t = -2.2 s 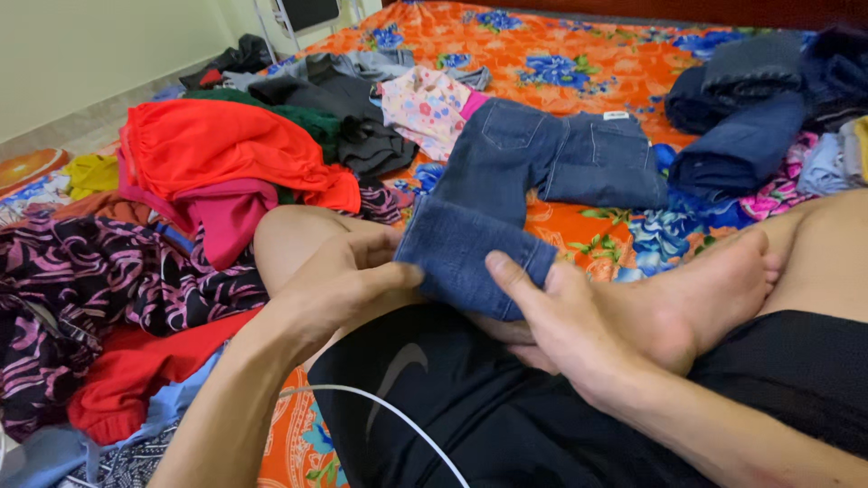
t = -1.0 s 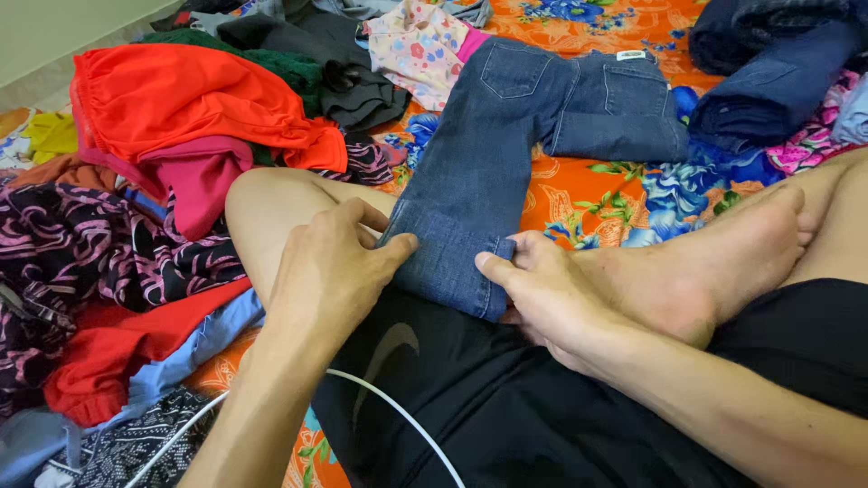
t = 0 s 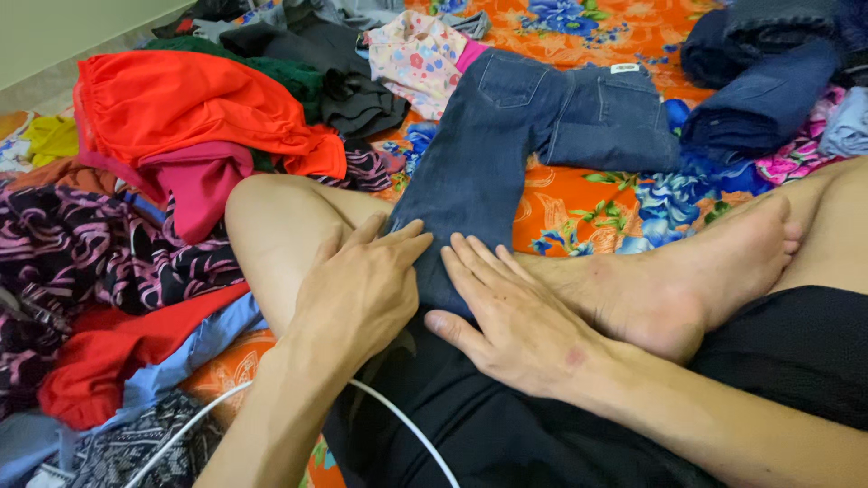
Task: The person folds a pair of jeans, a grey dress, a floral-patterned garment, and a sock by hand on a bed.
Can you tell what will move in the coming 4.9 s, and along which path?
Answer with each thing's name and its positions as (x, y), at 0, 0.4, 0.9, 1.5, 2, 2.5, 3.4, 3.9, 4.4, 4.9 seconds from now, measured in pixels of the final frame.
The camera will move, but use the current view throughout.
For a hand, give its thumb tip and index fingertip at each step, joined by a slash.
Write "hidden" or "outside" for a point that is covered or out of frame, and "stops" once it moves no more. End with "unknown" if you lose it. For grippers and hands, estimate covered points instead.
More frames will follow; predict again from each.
blue jeans: (505, 146) (511, 141) (509, 138) (525, 128) (524, 104) (521, 111) (516, 114) (535, 101) (531, 123) (539, 123)
left hand: (408, 280)/(431, 250) (403, 282)/(424, 240) (401, 277)/(422, 240) (423, 239)/(429, 215) (447, 179)/(451, 184) (445, 194)/(416, 204) (440, 221)/(413, 189) (475, 140)/(436, 178) (481, 203)/(466, 227) (469, 199)/(459, 241)
right hand: (432, 327)/(444, 257) (440, 322)/(451, 259) (472, 328)/(453, 271) (504, 242)/(490, 233) (508, 211)/(508, 211) (501, 229)/(515, 220) (499, 194)/(493, 214) (544, 173)/(516, 186) (544, 211)/(555, 241) (561, 218)/(575, 237)

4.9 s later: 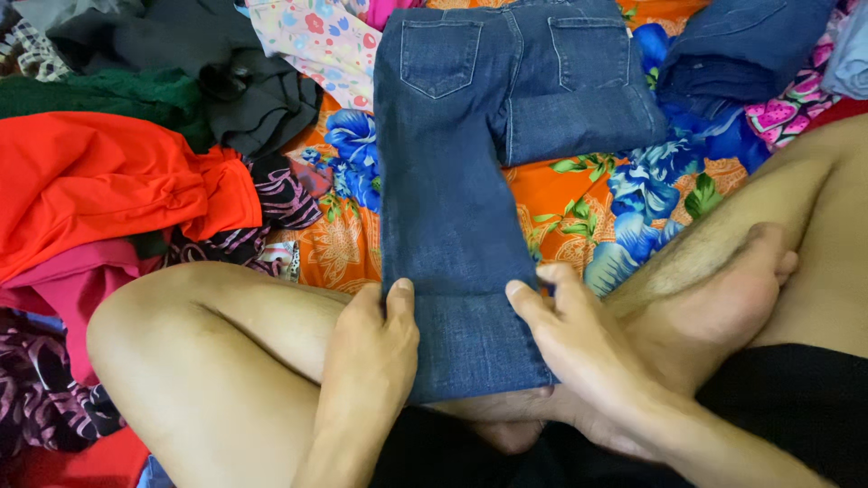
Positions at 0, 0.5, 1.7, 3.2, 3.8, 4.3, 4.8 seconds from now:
blue jeans: (475, 156) (474, 144) (468, 128) (469, 132) (470, 134) (474, 135) (474, 120)
left hand: (402, 286)/(402, 333) (353, 350)/(391, 299) (410, 237)/(395, 254) (414, 243)/(385, 246) (413, 243)/(387, 253) (406, 237)/(381, 246) (401, 213)/(378, 236)
right hand: (515, 288)/(536, 280) (579, 364)/(503, 281) (480, 248)/(483, 269) (464, 206)/(475, 247) (471, 236)/(477, 262) (507, 241)/(509, 217) (472, 273)/(460, 231)

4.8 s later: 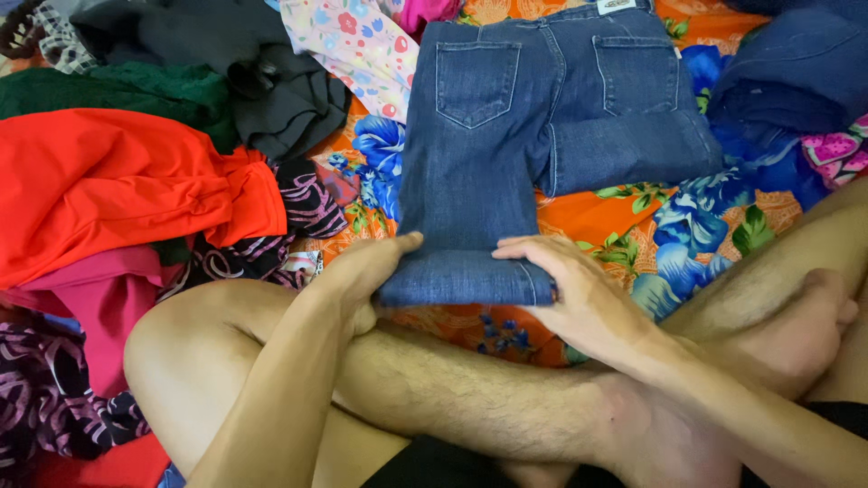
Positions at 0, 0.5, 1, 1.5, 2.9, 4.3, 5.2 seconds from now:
blue jeans: (518, 142) (526, 135) (525, 135) (526, 134) (535, 137) (538, 116) (558, 107)
left hand: (433, 235)/(405, 253) (411, 236)/(416, 209) (431, 226)/(413, 234) (425, 234)/(405, 242) (440, 297)/(449, 234) (438, 170)/(418, 184) (460, 136)/(412, 148)
right hand: (507, 306)/(496, 259) (527, 246)/(521, 254) (510, 225)/(519, 255) (508, 234)/(520, 246) (491, 298)/(489, 231) (516, 174)/(526, 124) (671, 143)/(700, 139)

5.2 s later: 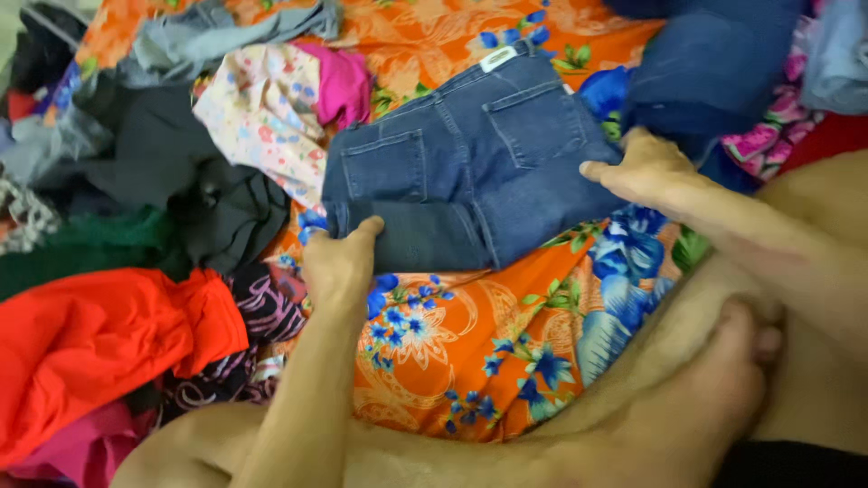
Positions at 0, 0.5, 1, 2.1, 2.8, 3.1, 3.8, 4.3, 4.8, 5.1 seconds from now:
blue jeans: (468, 169) (522, 130) (524, 137) (499, 217) (496, 243) (496, 237) (489, 248) (522, 218) (525, 222) (523, 228)
left hand: (376, 227)/(341, 242) (613, 201)/(597, 175) (611, 201)/(608, 175) (490, 264)/(524, 264) (482, 305)/(479, 321) (482, 299)/(476, 321) (398, 309)/(372, 303) (487, 184)/(451, 189) (477, 198)/(436, 159) (516, 215)/(497, 175)
right hand: (589, 172)/(620, 157) (604, 183)/(597, 188) (638, 133)/(601, 174) (542, 285)/(521, 288) (575, 156)/(583, 173) (562, 174)/(597, 148) (543, 309)/(546, 270) (556, 178)/(578, 191) (565, 167)/(592, 139) (520, 205)/(524, 162)

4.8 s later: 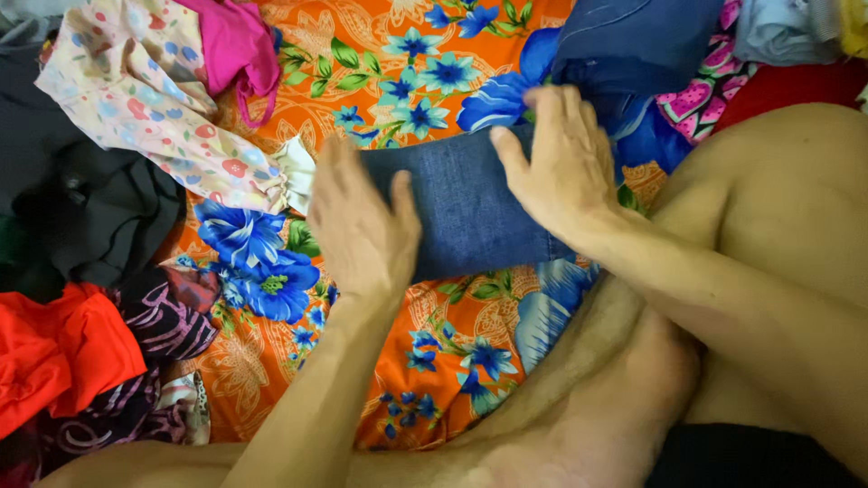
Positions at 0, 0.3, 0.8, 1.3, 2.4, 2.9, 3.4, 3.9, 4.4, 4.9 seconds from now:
blue jeans: (461, 203) (457, 207) (459, 211) (444, 258) (462, 96) outside (506, 28) stops
dark grey dress: (75, 183) (75, 183) (75, 183) (75, 183) (75, 183) (75, 183) (75, 183) (75, 183) outside (283, 304)
left hand: (402, 182)/(346, 139) (448, 200)/(425, 152) (433, 193)/(386, 162) (425, 312)/(419, 325) (411, 133)/(405, 152) (436, 38)/(390, 56) (363, 189)/(337, 186) (177, 269)/(160, 257) (167, 280)/(152, 255) (316, 471)/(313, 404)
right hand: (498, 141)/(526, 106) (451, 187)/(454, 136) (451, 185)/(454, 147) (466, 229)/(527, 202) (536, 50)/(471, 111) outside/(498, 1) (458, 121)/(485, 75) (349, 239)/(353, 214) (221, 215)/(286, 237) (409, 315)/(409, 335)

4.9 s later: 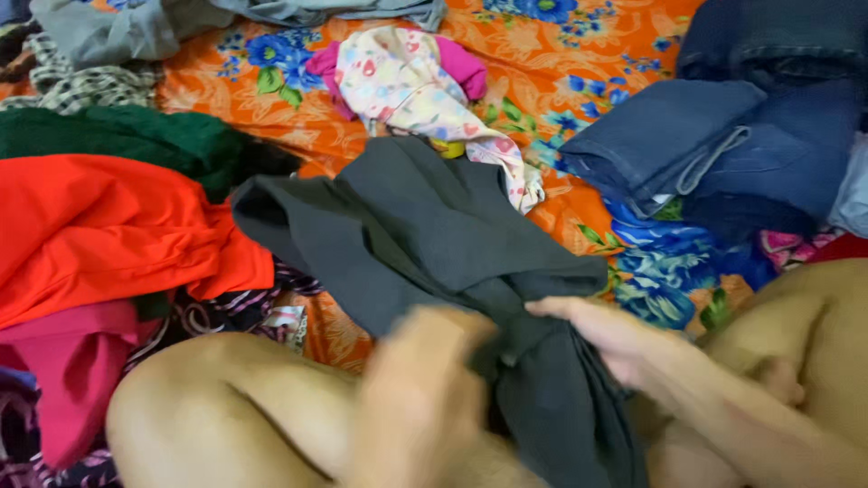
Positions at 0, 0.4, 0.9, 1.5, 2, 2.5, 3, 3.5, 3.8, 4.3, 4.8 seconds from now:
dark grey dress: (454, 264) (482, 299) (480, 298) (497, 289) (451, 284) (452, 282) (501, 279) (461, 181) (461, 222) (467, 224) (467, 227)
left hand: (464, 397)/(491, 337) (409, 343)/(429, 296) (376, 215)/(368, 218) (383, 243)/(397, 255) (333, 206)/(354, 196) (334, 186)/(368, 198) (371, 264)/(391, 265) (189, 21)/(203, 52) (344, 262)/(322, 262) (392, 243)/(372, 239) (427, 273)/(417, 267)
right hand: (526, 319)/(514, 338) (554, 377)/(529, 403) (568, 331)/(587, 226) (600, 247)/(586, 212) (494, 357)/(504, 236) (398, 284)/(433, 210) (593, 150)/(576, 148) (531, 5)/outside (549, 185)/(571, 168) (592, 262)/(613, 251) (612, 250)/(584, 266)

